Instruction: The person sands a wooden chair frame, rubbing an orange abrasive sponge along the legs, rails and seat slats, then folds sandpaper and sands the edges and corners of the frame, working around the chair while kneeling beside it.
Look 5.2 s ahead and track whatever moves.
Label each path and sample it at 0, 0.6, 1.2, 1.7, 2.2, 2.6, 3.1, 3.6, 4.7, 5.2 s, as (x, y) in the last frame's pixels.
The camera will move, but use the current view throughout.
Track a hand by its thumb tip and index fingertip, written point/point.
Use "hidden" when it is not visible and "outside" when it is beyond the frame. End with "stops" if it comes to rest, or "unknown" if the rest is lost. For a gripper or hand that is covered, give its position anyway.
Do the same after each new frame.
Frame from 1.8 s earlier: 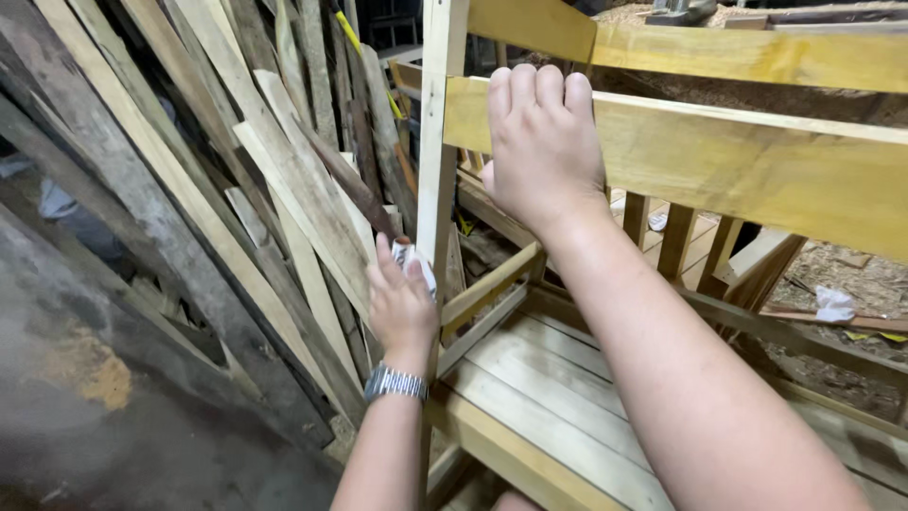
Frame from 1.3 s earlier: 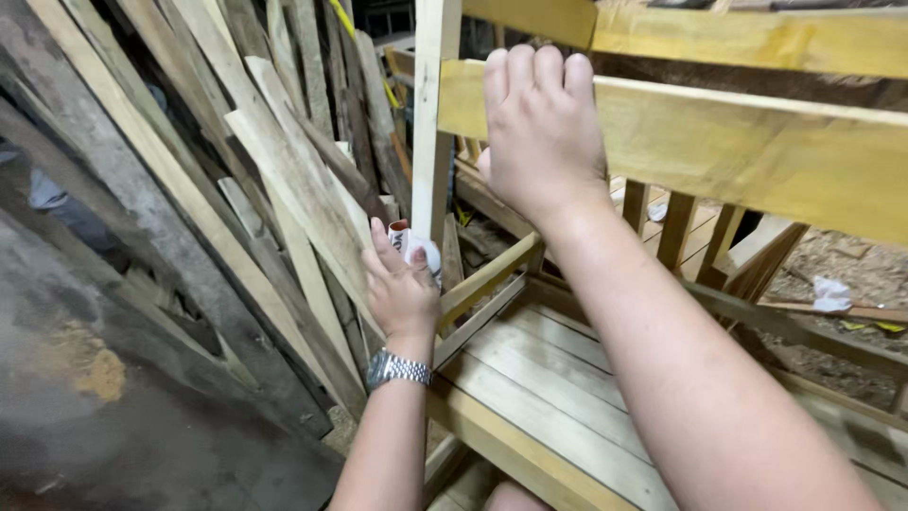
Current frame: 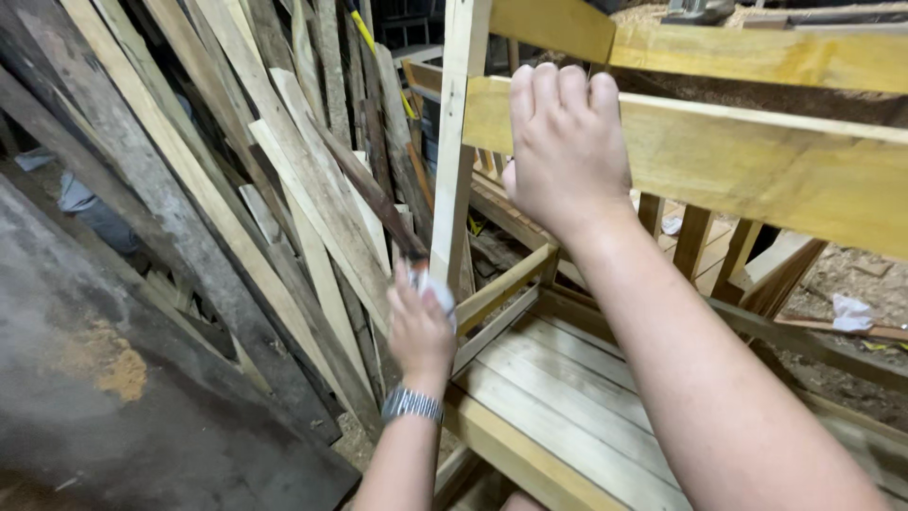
orange sandpaper sheet with white backing: (430, 287) (432, 283) (432, 312) (433, 273) (430, 306) (428, 317) (431, 336) (432, 323) (506, 380) (468, 300)
left hand: (426, 288)/(401, 266) (432, 285)/(401, 260) (418, 298)/(421, 276) (424, 274)/(416, 253) (418, 300)/(415, 280) (423, 304)/(430, 286) (422, 315)/(424, 296) (414, 303)/(421, 282) (431, 348)/(431, 339) (419, 306)/(431, 308)
right hand: (528, 152)/(535, 69) (481, 450)/(487, 377) (478, 439)/(482, 367) (478, 442)/(480, 367) (477, 438)/(479, 367) (475, 441)/(479, 371) (476, 443)/(479, 373) (476, 442)/(480, 372) (516, 387)/(516, 378) (460, 331)/(480, 283)

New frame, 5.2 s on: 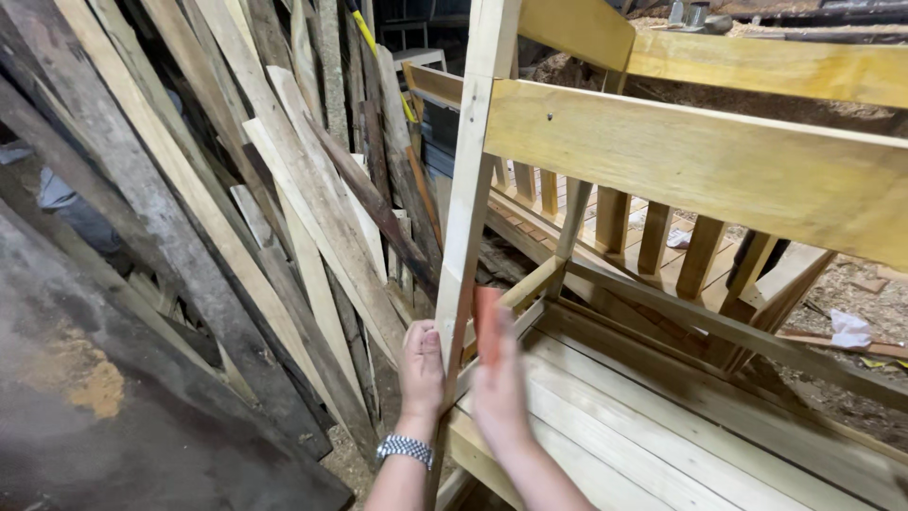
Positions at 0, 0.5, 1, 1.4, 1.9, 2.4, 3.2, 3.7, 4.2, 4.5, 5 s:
orange sandpaper sheet with white backing: (487, 324) (462, 325) (456, 309) (451, 313) (428, 329) (439, 339) (456, 261) (455, 243) (458, 278) (529, 358) (518, 275)
left hand: (433, 329)/(443, 330) (430, 327)/(439, 309) (441, 326)/(439, 310) (444, 324)/(443, 317) (406, 320)/(432, 298) (399, 314)/(440, 304) (435, 323)/(444, 317) (464, 342)/(443, 324) (462, 342)/(444, 325) (463, 341)/(443, 322) (441, 269)/(469, 273)
right hand: (478, 358)/(500, 306) (439, 340)/(477, 292) (430, 316)/(483, 265) (422, 331)/(481, 279) (408, 347)/(442, 296) (422, 358)/(433, 313) (445, 300)/(444, 249) (456, 294)/(445, 230) (466, 326)/(451, 266) (564, 333)/(529, 329) (539, 334)/(504, 271)

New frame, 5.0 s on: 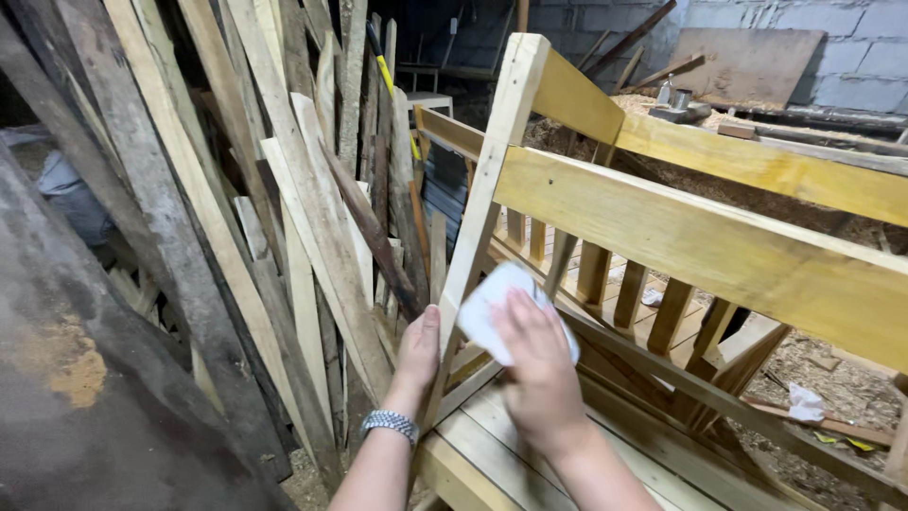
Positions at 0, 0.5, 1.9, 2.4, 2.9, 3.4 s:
orange sandpaper sheet with white backing: (508, 312) (450, 264) (527, 363) (493, 374) (500, 381) (488, 384)
left hand: (436, 301)/(460, 307) (426, 314)/(451, 324) (423, 321)/(441, 337) (439, 341)/(438, 342) stops
right hand: (522, 368)/(496, 307) (452, 296)/(437, 249) (522, 390)/(519, 346) (466, 396)/(455, 355) (475, 403)/(460, 350) (475, 417)/(451, 382)

